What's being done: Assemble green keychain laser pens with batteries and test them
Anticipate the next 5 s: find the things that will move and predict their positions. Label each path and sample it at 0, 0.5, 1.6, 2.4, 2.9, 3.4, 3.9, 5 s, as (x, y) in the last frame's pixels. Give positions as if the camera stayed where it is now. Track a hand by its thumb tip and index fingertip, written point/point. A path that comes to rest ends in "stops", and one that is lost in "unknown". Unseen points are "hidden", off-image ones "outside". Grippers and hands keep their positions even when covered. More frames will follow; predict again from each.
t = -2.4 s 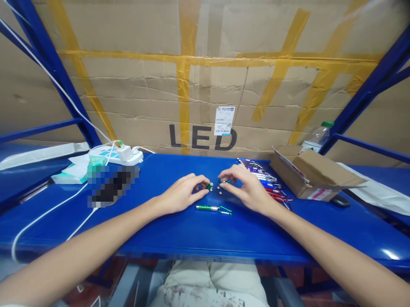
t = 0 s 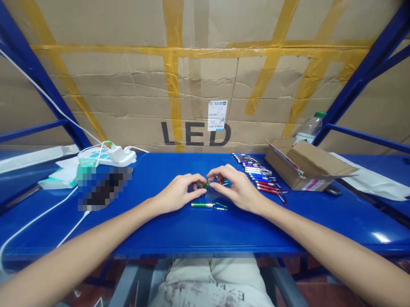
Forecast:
right hand: (212, 183)/(208, 180) (209, 185)/(208, 184) (209, 186)/(208, 185) (209, 185)/(212, 187) (215, 188)/(215, 188) (216, 188)/(217, 191) (217, 187)/(218, 191) (212, 184)/(210, 184)

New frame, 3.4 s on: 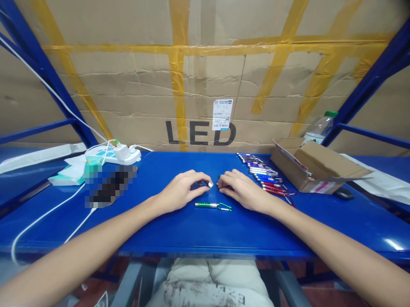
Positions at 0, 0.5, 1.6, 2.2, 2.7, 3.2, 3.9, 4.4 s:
silver button battery: hidden (218, 185) (214, 182) (214, 183) (213, 184) (222, 172) (214, 182) (214, 186)
right hand: (221, 188)/(221, 191) (221, 188)/(223, 191) (217, 184)/(214, 184) (215, 187)/(215, 186) (215, 187)/(213, 183) (221, 173)/(221, 171) (216, 183)/(216, 183) (215, 188)/(212, 184)

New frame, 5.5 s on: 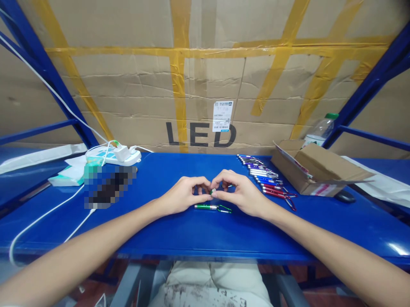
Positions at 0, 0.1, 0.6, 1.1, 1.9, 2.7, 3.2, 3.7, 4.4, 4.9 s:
left hand: (213, 197)/(213, 193) (214, 197)/(213, 193) (212, 196)/(212, 192) (210, 191)/(211, 187) (210, 190)/(211, 185) (209, 189)/(210, 184) (210, 190)/(210, 185) (210, 191)/(211, 188) (212, 195)/(212, 191) (212, 195)/(213, 192)
right hand: (212, 193)/(213, 191) (213, 194)/(214, 191) (215, 185)/(220, 187) (221, 186)/(215, 187) (220, 191)/(217, 194) (222, 188)/(223, 192) (222, 183)/(222, 186) (219, 182)/(216, 183) (216, 187)/(213, 183) (215, 189)/(216, 190)

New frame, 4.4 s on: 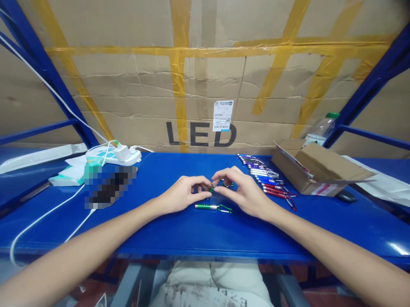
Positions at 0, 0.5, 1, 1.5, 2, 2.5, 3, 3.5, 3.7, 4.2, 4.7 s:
green end cap with keychain clip: hidden hidden hidden hidden hidden hidden (223, 179) (218, 184) (218, 184) (217, 185) (216, 190)
right hand: (216, 187)/(213, 183) (216, 189)/(217, 190) (215, 190)/(216, 191) (215, 191)/(215, 191) (223, 177)/(220, 180) (226, 182)/(225, 184) (226, 180)/(225, 184) (219, 182)/(217, 185) (219, 182)/(218, 185) (218, 186)/(217, 188) (212, 189)/(215, 193)

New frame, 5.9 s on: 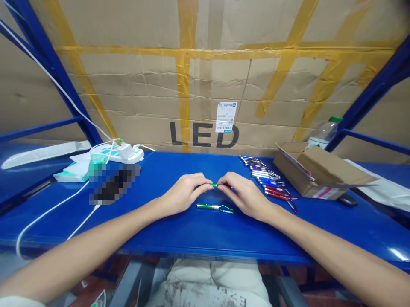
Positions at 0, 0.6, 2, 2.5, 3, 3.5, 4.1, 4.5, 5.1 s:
green laser pen body: (209, 185) (207, 187) (206, 185) (201, 182) (202, 183) (203, 182) (205, 185) (204, 184) (201, 178)
green end cap with keychain clip: (218, 186) (218, 188) (216, 186) (225, 179) (225, 179) (223, 178) (219, 182) (218, 183) (216, 178)
left hand: (213, 185)/(213, 191) (211, 191)/(215, 187) (210, 190)/(208, 190) (209, 183)/(207, 183) (211, 185)/(209, 185) (210, 184)/(213, 184) (212, 188)/(214, 186) (212, 187)/(215, 186) (209, 179)/(211, 178)
right hand: (221, 187)/(218, 189) (218, 188)/(219, 193) (212, 185)/(217, 192) (230, 185)/(231, 187) (231, 181)/(234, 187) (228, 179)/(218, 175) (220, 186)/(219, 191) (221, 187)/(215, 189) (222, 183)/(212, 179)

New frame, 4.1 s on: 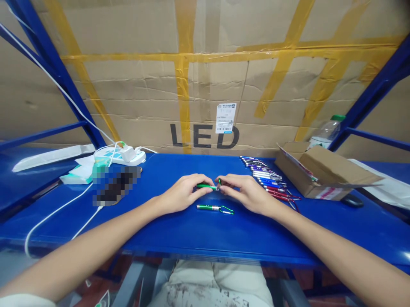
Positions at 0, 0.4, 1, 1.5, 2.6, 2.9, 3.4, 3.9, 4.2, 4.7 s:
left hand: (211, 189)/(214, 187) (211, 188)/(215, 187) (208, 180)/(211, 179) (209, 187)/(213, 185) (208, 196)/(206, 191) (208, 195)/(204, 191) (209, 195)/(204, 191) (209, 192)/(208, 185) (208, 191)/(206, 188) (208, 191)/(206, 188)
right hand: (219, 187)/(219, 192) (221, 188)/(215, 190) (221, 184)/(212, 180) (224, 183)/(222, 187) (225, 190)/(226, 192) (224, 193)/(225, 194) (225, 195)/(226, 196) (225, 193)/(221, 192) (226, 190)/(223, 193) (228, 190)/(225, 193)

